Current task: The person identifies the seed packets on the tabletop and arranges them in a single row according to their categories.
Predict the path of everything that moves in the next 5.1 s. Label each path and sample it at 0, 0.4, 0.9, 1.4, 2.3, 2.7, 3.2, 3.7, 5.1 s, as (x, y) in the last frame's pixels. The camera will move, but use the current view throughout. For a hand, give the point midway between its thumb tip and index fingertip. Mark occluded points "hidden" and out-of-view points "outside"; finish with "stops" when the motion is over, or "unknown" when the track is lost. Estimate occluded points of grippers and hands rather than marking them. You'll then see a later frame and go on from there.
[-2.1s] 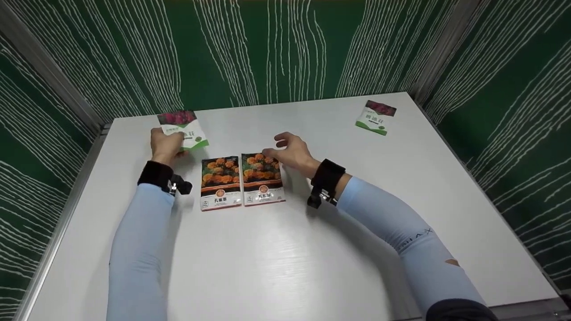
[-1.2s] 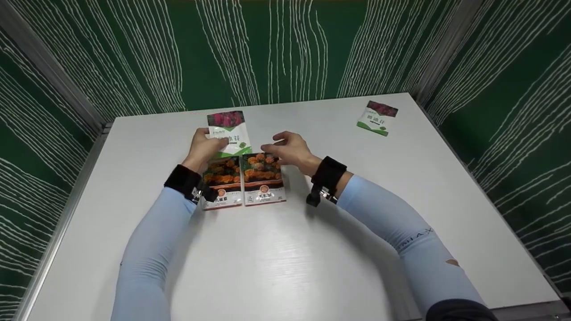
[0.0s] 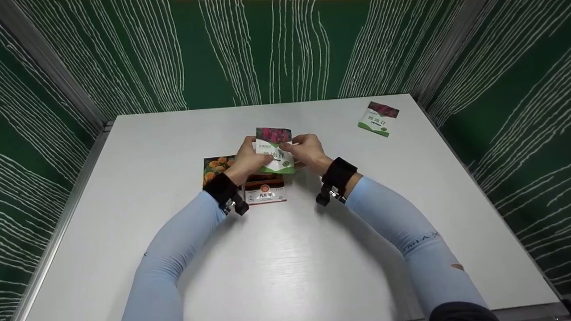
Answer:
white and green seed packet with magenta flowers: (275, 151) (286, 157) (298, 161) (302, 167) (307, 172) stops
left hand: (278, 146) (287, 152) (296, 157) (298, 172) (304, 176) (303, 176) (305, 176) (306, 174) (309, 169)
right hand: (297, 143) (306, 145) (317, 150) (320, 154) (326, 159) (326, 161) (329, 154) (342, 143) (368, 127)

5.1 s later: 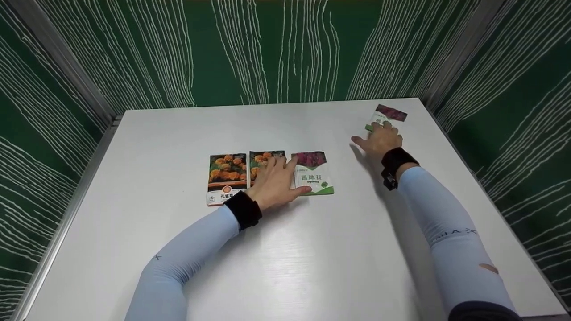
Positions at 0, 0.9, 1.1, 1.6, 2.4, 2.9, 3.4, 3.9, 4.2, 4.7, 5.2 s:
white and green seed packet with magenta flowers: (386, 121) (386, 121) (386, 120) (384, 124) (384, 131) (384, 129) (383, 130) (385, 127) (380, 128) (369, 129) (363, 140)
left hand: (315, 170) (316, 174) (316, 174) (316, 174) (310, 170) (306, 164) (300, 166) (294, 165) (292, 165) (289, 164) (287, 165)
right hand: (375, 130) (379, 134) (381, 135) (380, 138) (395, 130) (407, 125) (398, 135) (402, 131) (400, 129) (388, 128) (381, 140)

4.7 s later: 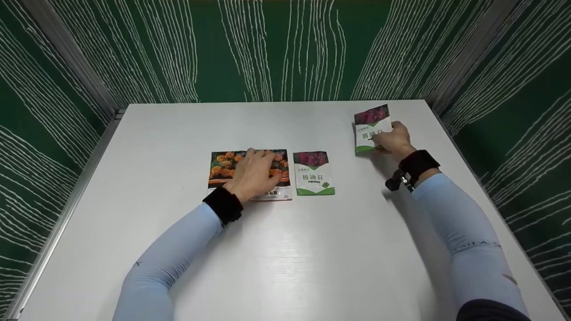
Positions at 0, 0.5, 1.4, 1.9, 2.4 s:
white and green seed packet with magenta flowers: (373, 130) (367, 141) (358, 161) (354, 165) (355, 167)
right hand: (392, 130) (384, 142) (377, 157) (376, 161) (374, 167)

